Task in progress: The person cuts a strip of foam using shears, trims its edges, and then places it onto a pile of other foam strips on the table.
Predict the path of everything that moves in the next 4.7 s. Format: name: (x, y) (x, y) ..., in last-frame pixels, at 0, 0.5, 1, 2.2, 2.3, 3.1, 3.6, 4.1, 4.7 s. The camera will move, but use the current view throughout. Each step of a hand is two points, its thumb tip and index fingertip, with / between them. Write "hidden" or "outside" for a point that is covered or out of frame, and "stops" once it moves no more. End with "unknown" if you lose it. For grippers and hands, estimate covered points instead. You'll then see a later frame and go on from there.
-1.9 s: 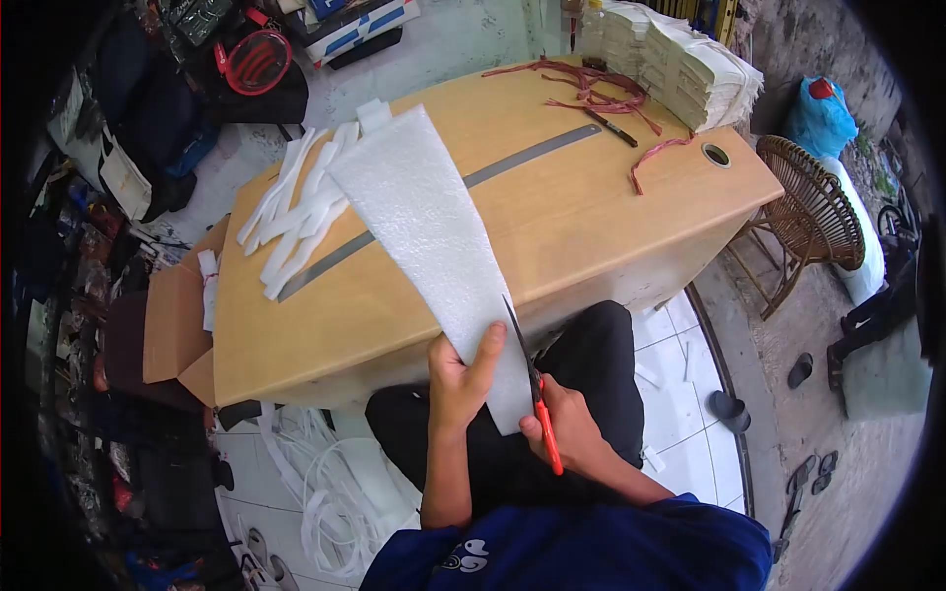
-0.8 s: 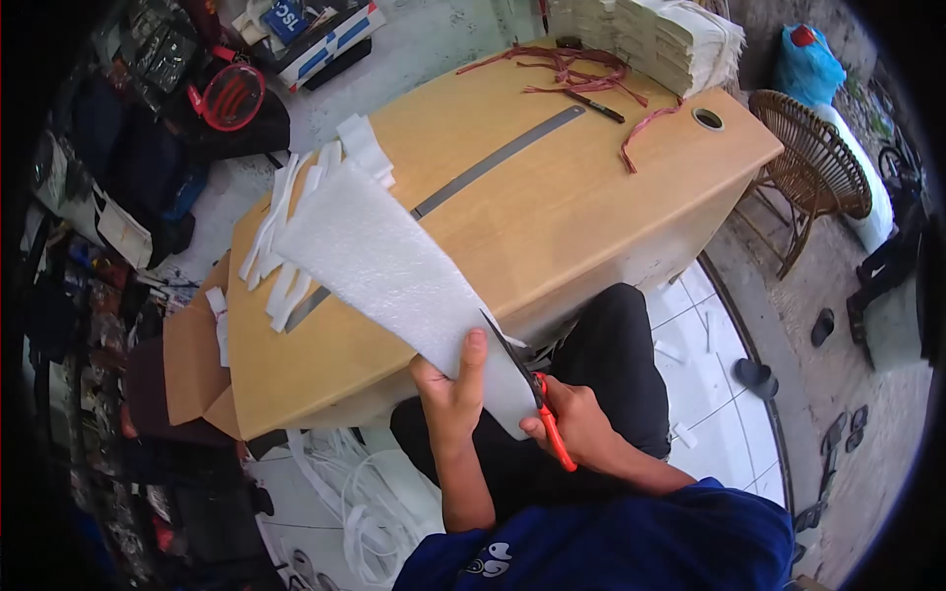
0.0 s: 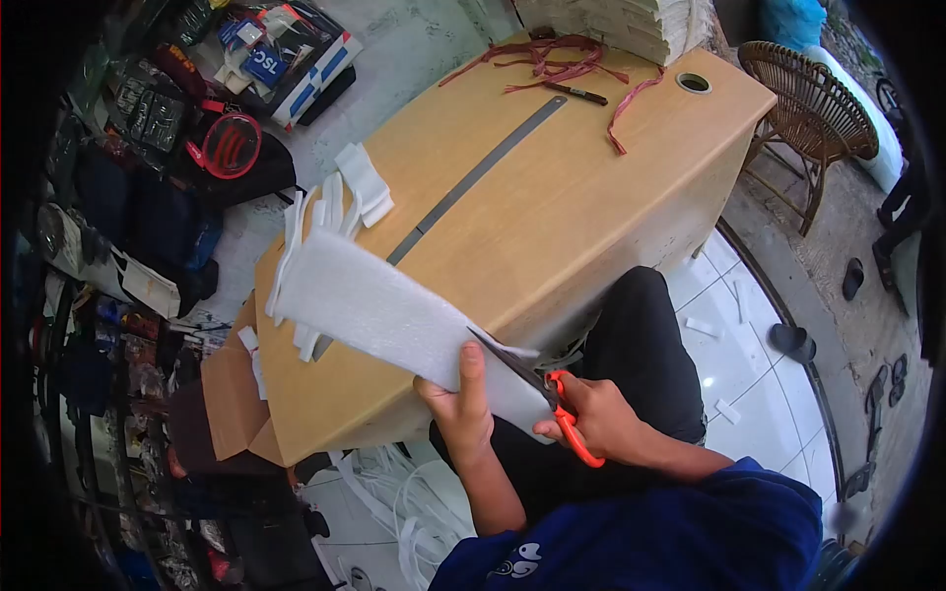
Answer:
wide white foam strip: (405, 322) (411, 336) (417, 342) (432, 349) (434, 349) (447, 366) (457, 377) (471, 387) (463, 378)
orange-handled shears: (550, 396) (548, 397) (544, 396) (544, 398) (545, 396) (545, 396) (546, 396) (545, 393) (573, 359)
left hand: (465, 348)/(463, 338) (459, 345)/(456, 339) (434, 341)/(435, 334) (453, 348)/(448, 342) (442, 346)/(447, 350) (440, 340)/(437, 336) (461, 348)/(450, 340) (458, 346)/(453, 342) (428, 340)/(436, 344)
right hand: (529, 437)/(552, 386) (527, 440)/(554, 388) (528, 436)/(557, 397) (524, 434)/(548, 394) (524, 435)/(550, 394) (524, 430)/(552, 395) (524, 428)/(545, 389) (522, 427)/(543, 382) (557, 389)/(576, 390)

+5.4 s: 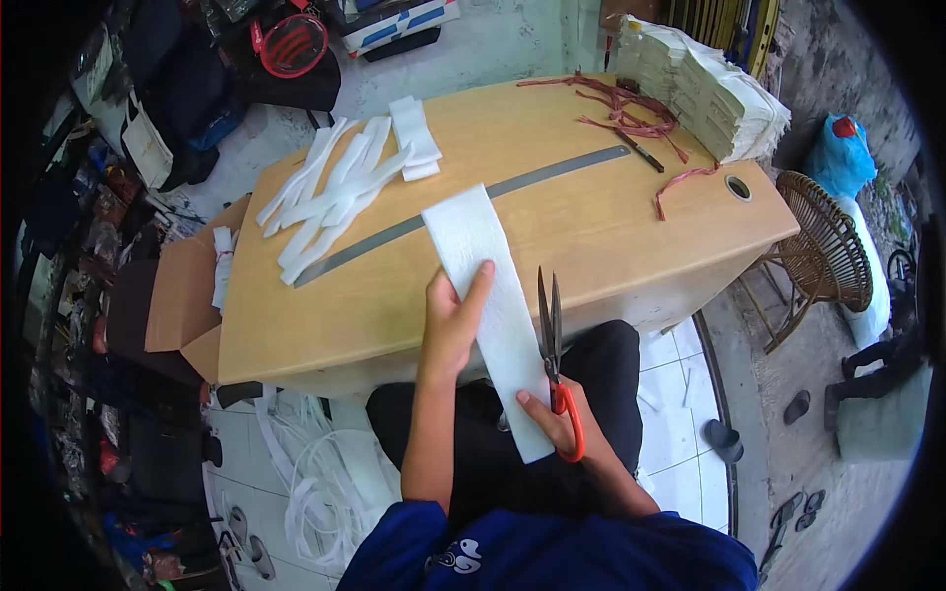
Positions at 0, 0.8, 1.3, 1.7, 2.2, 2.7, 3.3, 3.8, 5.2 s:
wide white foam strip: (500, 316) (515, 345) (512, 350) (517, 362) (517, 378) (508, 393) (491, 392) (477, 336) (471, 262)
left hand: (483, 262)/(489, 259) (512, 299)/(513, 306) (511, 305)/(511, 314) (519, 326)/(519, 325) (528, 336)/(529, 340) (520, 343)/(521, 346) (498, 336)/(501, 331) (431, 281)/(444, 269) (492, 313)/(486, 300)
right hand: (518, 397)/(520, 394) (520, 404)/(558, 375) (522, 398)/(553, 389) (519, 393)/(544, 369) (524, 395)/(545, 372) (530, 392)/(552, 395) (539, 374)/(552, 396) (526, 409)/(530, 396) (509, 416)/(536, 390)

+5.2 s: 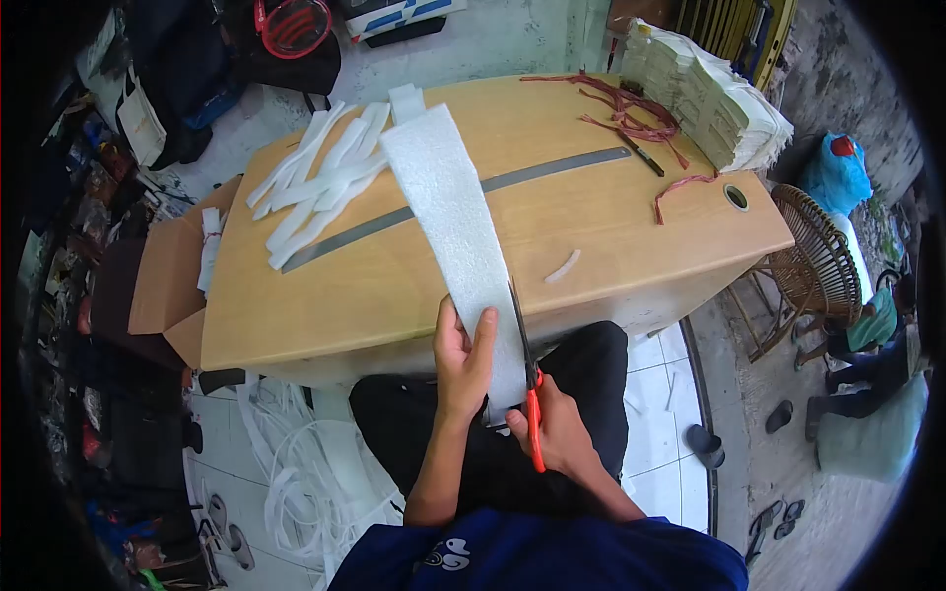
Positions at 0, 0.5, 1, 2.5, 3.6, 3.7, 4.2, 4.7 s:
wide white foam strip: (470, 254) (471, 250) (475, 273) (509, 302) (505, 312) (510, 316) (517, 329) (391, 264)
orange-handled shears: (531, 378) (541, 375) (541, 369) (557, 343) (580, 331) (583, 327) (618, 307) (525, 197)
left hand: (489, 308)/(483, 294) (497, 314)/(488, 299) (499, 328)/(485, 311) (515, 364)/(491, 305) (506, 370)/(473, 297) (500, 375)/(475, 301) (439, 394)/(430, 362) (308, 305)/(297, 283)
right hand: (501, 414)/(528, 389) (517, 394)/(528, 402) (514, 402)/(535, 378) (532, 370)/(542, 356) (583, 343)/(545, 356) (575, 336)/(542, 347) (557, 307)/(565, 304) (495, 224)/(518, 223)

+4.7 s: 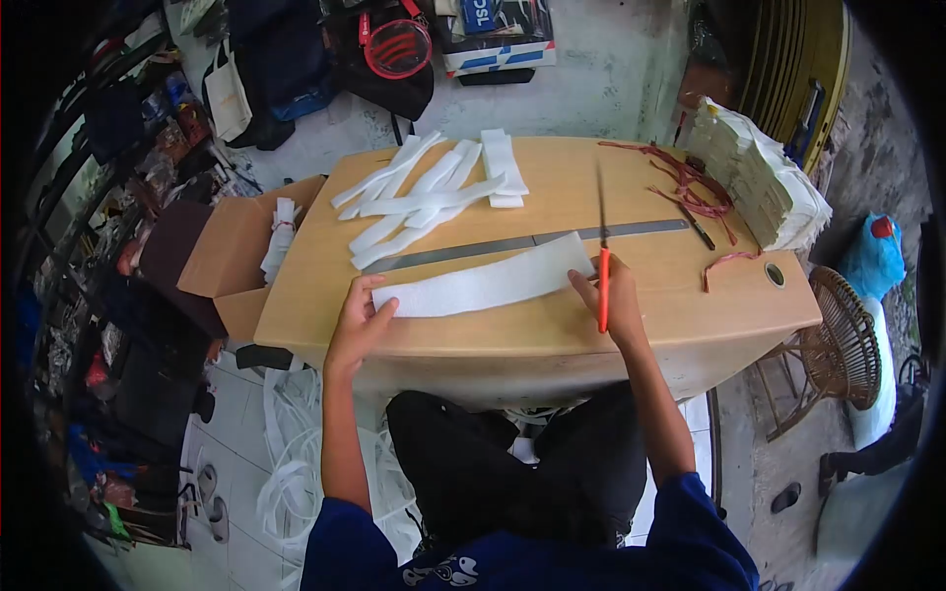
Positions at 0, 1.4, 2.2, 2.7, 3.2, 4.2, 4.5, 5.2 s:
wide white foam strip: (482, 287) (444, 269) (453, 269) (456, 269) (462, 267) (490, 210) (525, 160) (562, 211)
orange-handled shears: (603, 251) (521, 245) (521, 243) (525, 240) (528, 239) (589, 211) (616, 282) (581, 398)
left hand: (395, 306)/(387, 284) (370, 281)/(360, 272) (369, 282)/(361, 274) (367, 280)/(360, 273) (366, 279)/(361, 271) (532, 302)/(524, 282) (567, 276)/(558, 248) (559, 319)/(558, 315)
right hand: (576, 269)/(594, 272) (529, 266)/(538, 243) (534, 267)/(538, 243) (538, 266)/(543, 242) (537, 271)/(544, 251) (571, 244)/(574, 235) (585, 307)/(594, 302) (576, 437)/(557, 409)

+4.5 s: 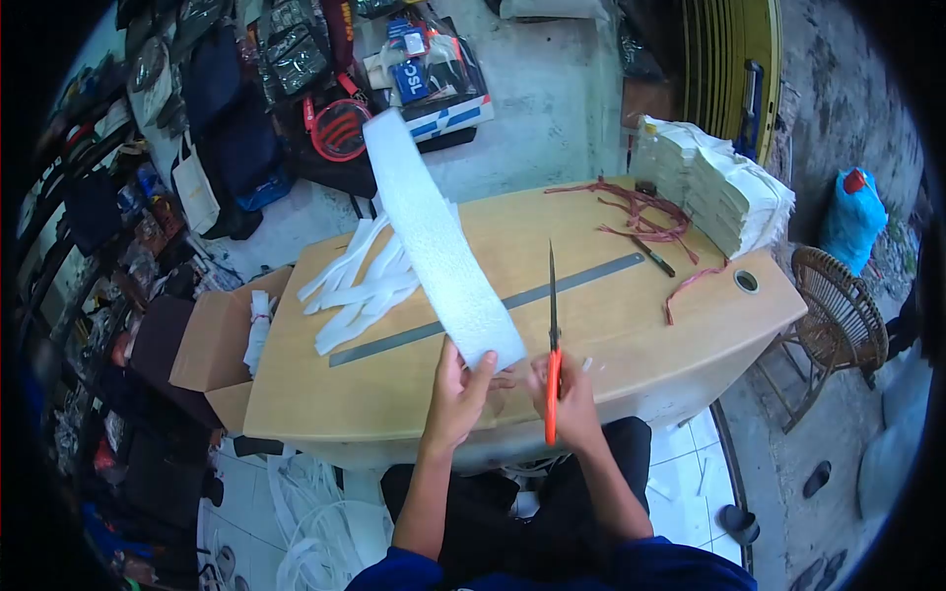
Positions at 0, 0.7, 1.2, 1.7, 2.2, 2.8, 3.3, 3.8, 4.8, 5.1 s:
wide white foam strip: (438, 248) (483, 292) (473, 302) (468, 308) (460, 304) (500, 300) (502, 299) (475, 312) (479, 324) (489, 337)
orange-handled shears: (554, 347) (536, 465) (539, 463) (540, 469) (532, 483) stops
left hand: (497, 355)/(487, 327) (497, 397)/(497, 392) (492, 407)/(502, 405) (495, 419)/(502, 416) (482, 414)/(492, 409) (494, 428)/(495, 422) (499, 429)/(498, 426) (482, 410)/(484, 414) (486, 406)/(483, 413) (496, 417)/(488, 430)
right hand: (524, 379)/(536, 371) (531, 504)/(518, 476) (533, 501)/(519, 476) (535, 506)/(521, 481) (523, 518)/(519, 493) (515, 511)/(513, 486) (510, 496)/(516, 494) (508, 497)/(517, 499) stops

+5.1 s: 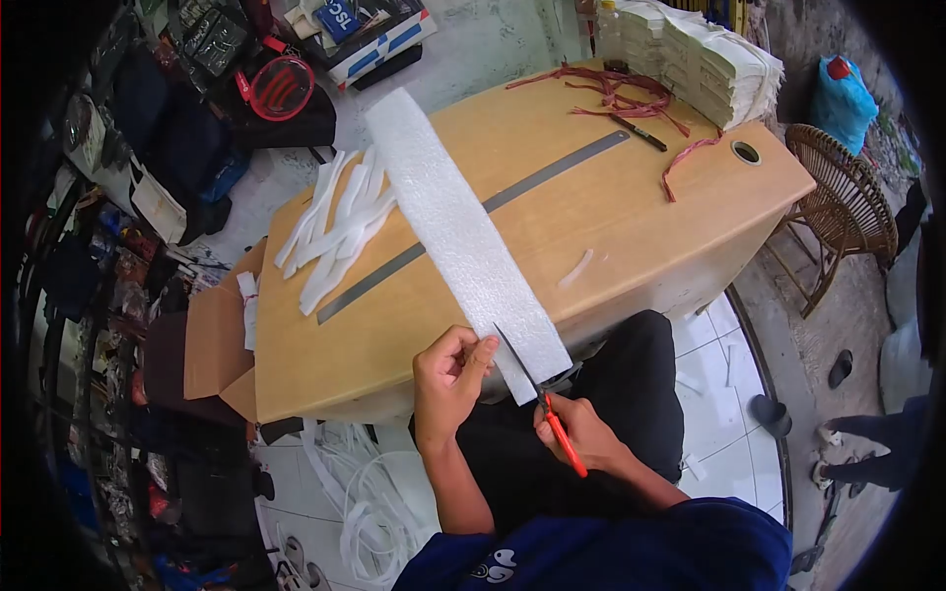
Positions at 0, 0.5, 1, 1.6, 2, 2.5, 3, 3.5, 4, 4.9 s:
wide white foam strip: (463, 245) (487, 248) (527, 274) (527, 271) (480, 302) (442, 300) (427, 307) (474, 286) (414, 276) (434, 273)
orange-handled shears: (544, 402) (549, 397) (563, 413) (562, 402) (566, 414) (617, 427) (567, 416) (572, 362) (559, 413) (538, 406)
left hand: (492, 338)/(485, 354) (503, 328)/(494, 327) (526, 348)/(526, 354) (527, 348)/(526, 347) (436, 320)/(426, 279) (376, 342)/(372, 340) (443, 355)/(438, 347) (514, 389)/(508, 366) (485, 359)/(482, 346) (481, 353)/(468, 330)
right hand: (530, 427)/(545, 424) (536, 418)/(553, 424) (545, 431)/(560, 438) (547, 414)/(564, 430) (553, 431)/(579, 427) (610, 456)/(632, 433) (535, 467)/(547, 448) (523, 398)/(536, 388) (534, 450)/(540, 429) (523, 425)/(530, 420)

